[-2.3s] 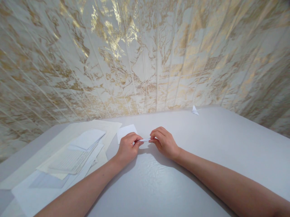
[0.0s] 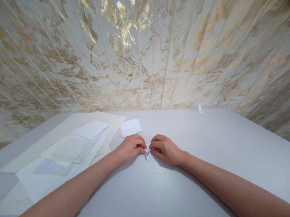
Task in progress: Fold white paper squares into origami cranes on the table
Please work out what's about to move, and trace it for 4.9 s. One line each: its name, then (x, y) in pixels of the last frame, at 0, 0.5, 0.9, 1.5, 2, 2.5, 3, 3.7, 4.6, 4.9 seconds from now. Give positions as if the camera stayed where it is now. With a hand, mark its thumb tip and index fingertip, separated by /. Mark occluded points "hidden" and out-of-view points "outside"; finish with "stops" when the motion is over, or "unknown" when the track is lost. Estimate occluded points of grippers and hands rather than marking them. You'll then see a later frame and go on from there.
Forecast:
left hand: (144, 151)/(147, 152) (143, 147)/(144, 151) (144, 144)/(142, 150) (142, 141)/(141, 146) (146, 145)/(142, 149) (145, 145)/(142, 149) (143, 145)/(143, 145) (154, 180)/(150, 151) (143, 151)/(143, 148) (144, 150)/(144, 150)

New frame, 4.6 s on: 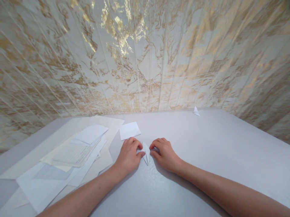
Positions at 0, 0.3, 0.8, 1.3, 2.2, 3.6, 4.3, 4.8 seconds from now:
left hand: (142, 153)/(142, 150) (143, 152)/(143, 153) (143, 152)/(143, 153) (145, 152)/(143, 154) (142, 155)/(140, 158) (145, 151)/(145, 154) (144, 146)/(140, 147) (138, 146)/(140, 151)
right hand: (153, 152)/(150, 151) (154, 151)/(149, 152) (154, 150)/(147, 149) (152, 154)/(144, 144) (151, 150)/(144, 145) (149, 153)/(146, 143) (149, 151)/(147, 148) (151, 150)/(149, 149)

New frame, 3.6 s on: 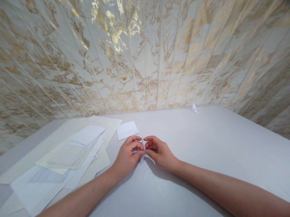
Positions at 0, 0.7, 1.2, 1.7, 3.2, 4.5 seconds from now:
left hand: (142, 151)/(143, 154) (141, 146)/(138, 146) (135, 146)/(137, 151) (141, 146)/(135, 145) (145, 151)/(140, 147) (145, 150)/(143, 144)
right hand: (147, 152)/(144, 143) (146, 151)/(145, 148) (148, 149)/(146, 149) (147, 150)/(145, 149) (148, 153)/(145, 151) (146, 149)/(148, 152)

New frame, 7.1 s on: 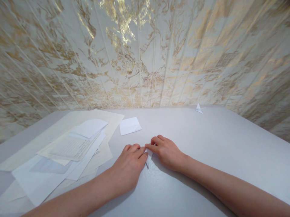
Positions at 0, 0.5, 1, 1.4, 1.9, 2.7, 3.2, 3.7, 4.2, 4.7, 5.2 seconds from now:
left hand: (142, 163)/(149, 159) (141, 162)/(147, 159) (142, 159)/(149, 156) (145, 157)/(150, 156) (145, 155)/(150, 155) (142, 152)/(142, 156) (145, 150)/(143, 154) (144, 149)/(141, 154) (142, 150)/(142, 149) (142, 150)/(150, 147) (141, 151)/(144, 140)
right hand: (154, 149)/(146, 147) (157, 146)/(147, 146) (151, 160)/(148, 160) (151, 157)/(150, 160) (150, 159)/(148, 158) (151, 151)/(151, 155) (150, 149)/(150, 154) (150, 148)/(152, 152) (150, 149)/(153, 151) (152, 149)/(152, 151) (148, 155)/(152, 151)

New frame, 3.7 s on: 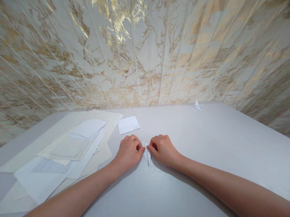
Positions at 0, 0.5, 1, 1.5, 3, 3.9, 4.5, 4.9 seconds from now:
partly folded white origami paper: (147, 153) (146, 153) (147, 153) (147, 150) (146, 143) (147, 144) (146, 149) (146, 153)
left hand: (143, 147)/(140, 152) (140, 148)/(141, 147) (141, 148)/(149, 145) (140, 149)/(143, 139) (150, 148)/(143, 146) (147, 147)/(143, 149) (146, 146)/(143, 139) (141, 148)/(143, 146)
right hand: (148, 146)/(151, 150) (149, 147)/(152, 149) (150, 147)/(151, 149) (147, 153)/(151, 149) (148, 148)/(147, 147) (148, 148)/(148, 142) (148, 145)/(152, 142) (150, 148)/(148, 150)

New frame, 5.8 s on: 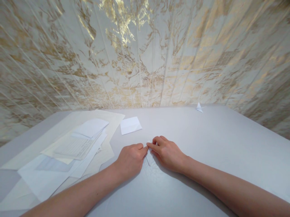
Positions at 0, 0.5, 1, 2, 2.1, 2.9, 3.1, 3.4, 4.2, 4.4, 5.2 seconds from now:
right hand: (153, 150)/(148, 148) (152, 150)/(149, 142) (152, 154)/(149, 153) (150, 148)/(153, 152) (150, 149)/(153, 151) (152, 149)/(152, 147) (152, 150)/(152, 146) (151, 149)/(152, 147) (152, 150)/(154, 154) (152, 149)/(154, 152) (152, 149)/(155, 150)

